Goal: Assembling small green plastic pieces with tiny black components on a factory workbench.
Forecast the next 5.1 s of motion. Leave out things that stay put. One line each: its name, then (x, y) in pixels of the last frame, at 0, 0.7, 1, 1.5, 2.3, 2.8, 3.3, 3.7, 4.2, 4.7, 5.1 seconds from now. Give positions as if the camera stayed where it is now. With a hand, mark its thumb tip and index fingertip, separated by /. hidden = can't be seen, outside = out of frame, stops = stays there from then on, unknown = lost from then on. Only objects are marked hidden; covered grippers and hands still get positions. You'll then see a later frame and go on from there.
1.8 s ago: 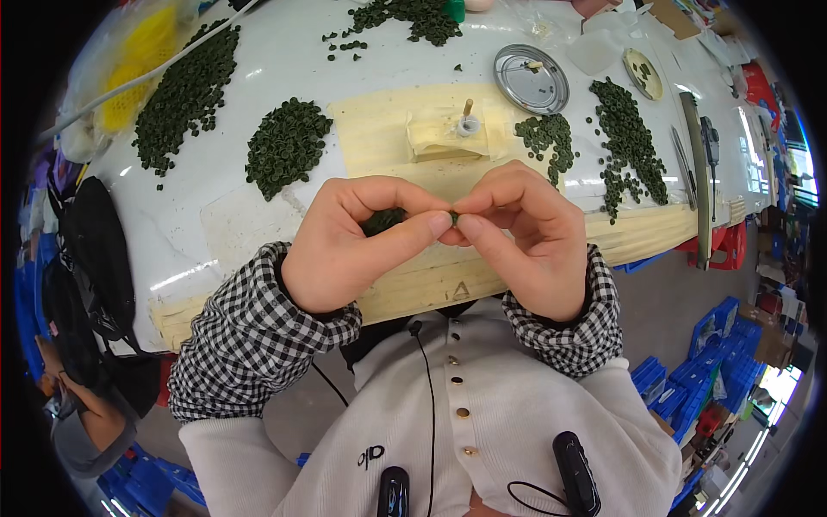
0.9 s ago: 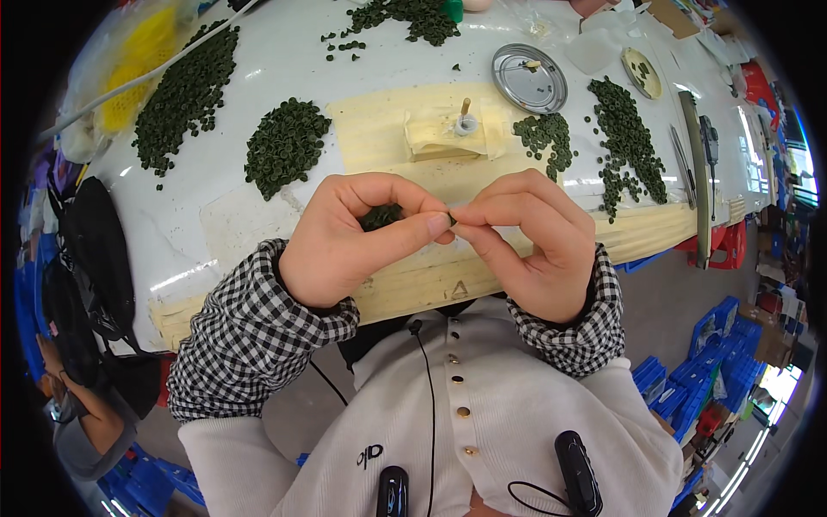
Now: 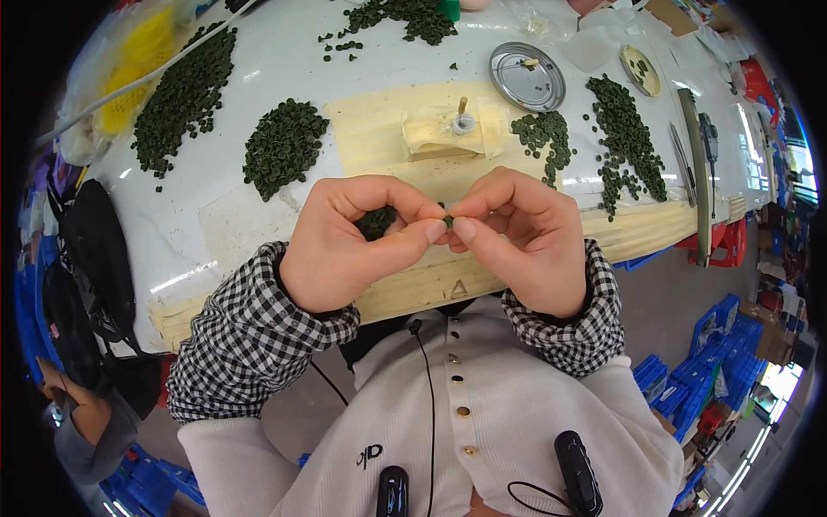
small green plastic piece: hidden hidden hidden hidden (428, 196) (435, 205) (440, 213) (444, 225) (446, 220) stops
handful of green plastic pieces: (375, 222) (364, 210) (365, 204) hidden hidden (371, 206) (375, 211) (377, 215) (376, 218) (373, 211) (370, 213)
left hand: (428, 234)/(431, 229) (413, 218)/(408, 221) (409, 199)/(421, 211) (416, 193)/(436, 215) (413, 193)/(436, 187) (419, 202)/(439, 194) (429, 214)/(435, 204) (430, 229)/(430, 219) (434, 229)/(438, 219) (428, 211)/(437, 210) (423, 201)/(432, 214)
right hand: (464, 228)/(461, 216) (502, 194)/(510, 190) (499, 192)/(508, 188) (512, 189)/(515, 184) (522, 188)/(520, 175) (493, 225)/(489, 204) (466, 227)/(457, 210) (463, 234)/(460, 220) (461, 229)/(461, 210) (463, 225)/(459, 212) (463, 216)/(461, 203)

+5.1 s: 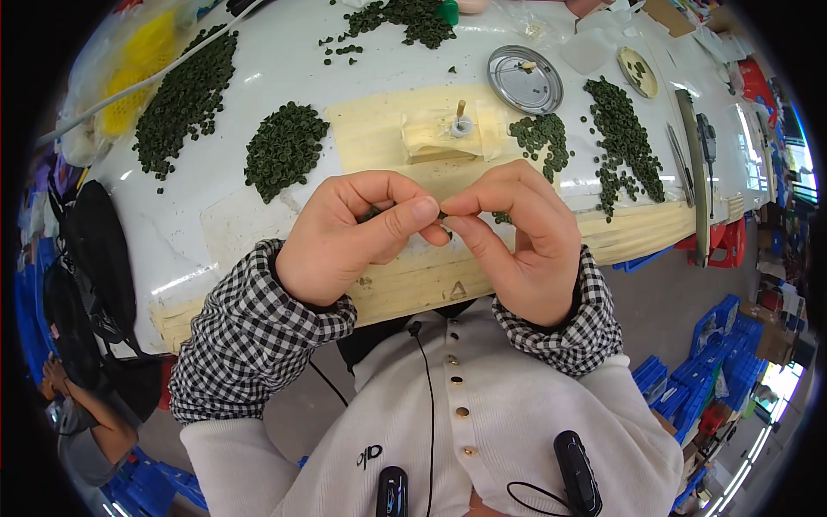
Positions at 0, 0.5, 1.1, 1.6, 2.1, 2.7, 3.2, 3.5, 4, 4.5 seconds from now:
handful of green plastic pieces: (370, 215) (374, 217) (373, 220) (374, 219) (365, 209) (363, 215) (363, 218) (366, 213) (371, 205) (375, 197)
left hand: (422, 203)/(431, 215) (429, 223)/(433, 219) (426, 226)/(428, 224) (427, 225)/(428, 227) (417, 215)/(415, 213) (380, 155)/(417, 178) (394, 168)/(432, 165) (401, 175)/(426, 192) (402, 178)/(424, 201) (410, 188)/(434, 193)
right hand: (462, 218)/(460, 205) (463, 219)/(453, 201) (459, 223)/(450, 209) (461, 223)/(452, 205) (511, 204)/(518, 195) (495, 203)/(503, 194) (507, 213)/(515, 202) (492, 213)/(498, 204) (517, 255)/(502, 227) (511, 234)/(508, 222)

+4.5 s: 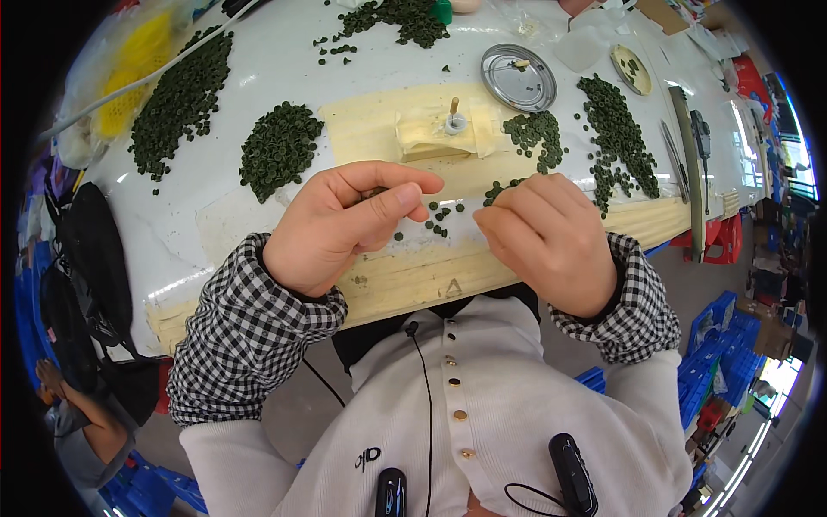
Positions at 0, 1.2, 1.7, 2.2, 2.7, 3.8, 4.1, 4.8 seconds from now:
handful of green plastic pieces: (371, 195) hidden (365, 203) (367, 204) (361, 205) (369, 214) stops
left hand: (406, 185)/(429, 190) (408, 201)/(433, 193) (410, 204)/(429, 184) (419, 230)/(416, 203) (417, 224)/(408, 203) (427, 229)/(430, 215) (424, 216)/(433, 215) (420, 219)/(432, 215)
right hand: (506, 231)/(504, 219) (471, 211)/(477, 200) (464, 214)/(462, 200) (456, 214)/(461, 199) (452, 212)/(452, 197) (456, 219)/(461, 200) (457, 216)/(456, 197) (459, 214)/(450, 195)

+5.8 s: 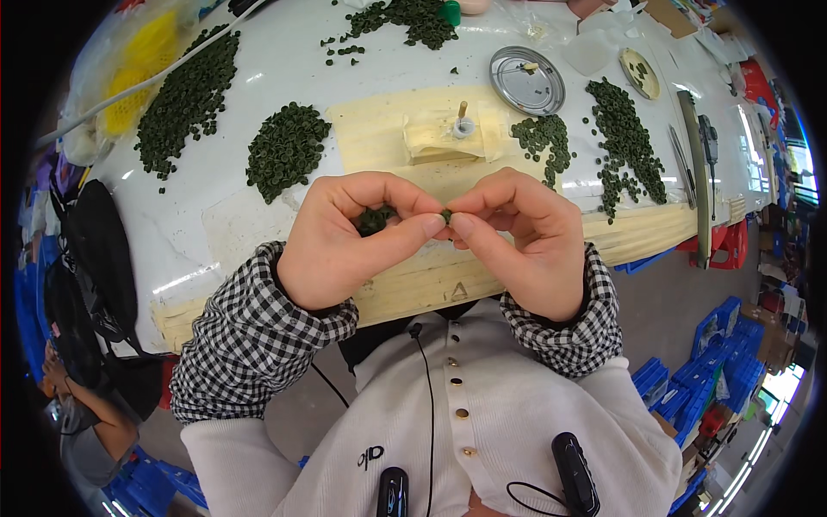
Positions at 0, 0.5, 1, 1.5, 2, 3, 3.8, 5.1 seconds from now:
left hand: (429, 227)/(432, 223) (428, 235)/(432, 226) (413, 231)/(407, 228) (404, 190)/(430, 196) (405, 179)/(435, 210) (416, 215)/(438, 205) (402, 198)/(430, 190) (408, 199)/(424, 191)
right hand: (465, 223)/(458, 211) (464, 229)/(459, 220) (512, 194)/(515, 184) (512, 208)/(517, 201) (521, 202)/(522, 193) (497, 227)/(494, 210) (472, 221)/(473, 204) (453, 215)/(446, 193)

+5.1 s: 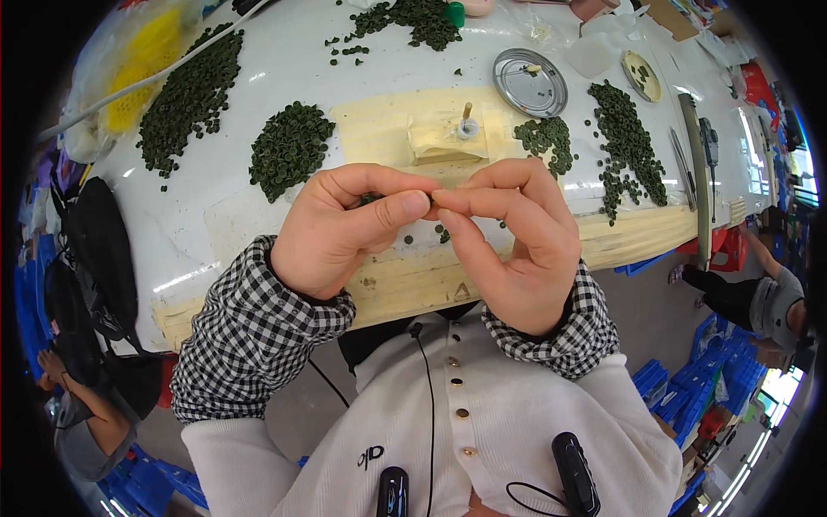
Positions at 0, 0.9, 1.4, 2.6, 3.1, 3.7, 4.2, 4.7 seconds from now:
small green plastic piece: (429, 200) (442, 219) (445, 219) (445, 217) (450, 222) (455, 230) hidden hidden
handful of green plastic pieces: hidden (378, 209) (375, 214) (372, 217) (376, 219) (371, 217) (368, 215) (371, 229)
left hand: (411, 199)/(427, 191) (421, 211)/(431, 220) (428, 222)/(440, 223) (429, 224)/(433, 220) (429, 230)/(434, 228) (423, 235)/(440, 224) (409, 225)/(405, 221) (402, 186)/(432, 193)
right hand: (457, 216)/(450, 193) (451, 234)/(455, 212) (457, 229)/(460, 209) (461, 224)/(453, 210) (470, 230)/(462, 208) (476, 230)/(468, 212) (521, 195)/(526, 183) (508, 211)/(516, 202)

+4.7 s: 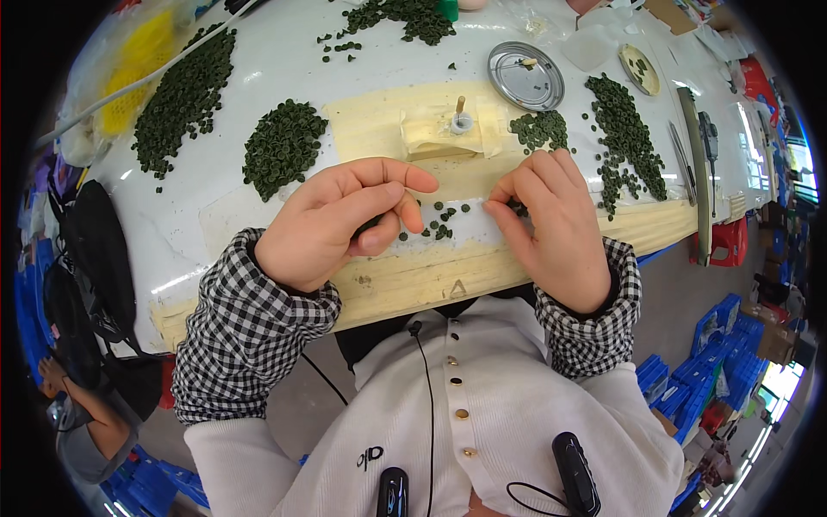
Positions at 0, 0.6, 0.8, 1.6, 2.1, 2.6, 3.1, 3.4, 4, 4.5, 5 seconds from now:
small green plastic piece: hidden hidden hidden (431, 204) (432, 207) (434, 211) (424, 196) (423, 196) (441, 231) (442, 215) (445, 216)
handful of green plastic pieces: (366, 226) (370, 228) (371, 222) (376, 200) (374, 201) (365, 205) (348, 201) (347, 203) (377, 212) (373, 212) (371, 218)
left hand: (397, 183)/(427, 189) (405, 178)/(444, 195) (407, 193)/(441, 190) (415, 202)/(431, 194) (420, 224)/(420, 199) (423, 237)/(415, 207) (415, 213)/(420, 193) (409, 218)/(416, 196) (427, 236)/(429, 224) (426, 222)/(437, 216) (425, 228)/(431, 221)
right hand: (505, 207)/(513, 198) (512, 196)/(507, 176) (497, 209)/(493, 192) (474, 216)/(474, 197) (463, 219)/(460, 202) (455, 221)/(452, 204) (455, 219)/(441, 193) (452, 226)/(441, 198) (450, 236)/(457, 217) (451, 229)/(464, 212) (464, 222)/(457, 207)

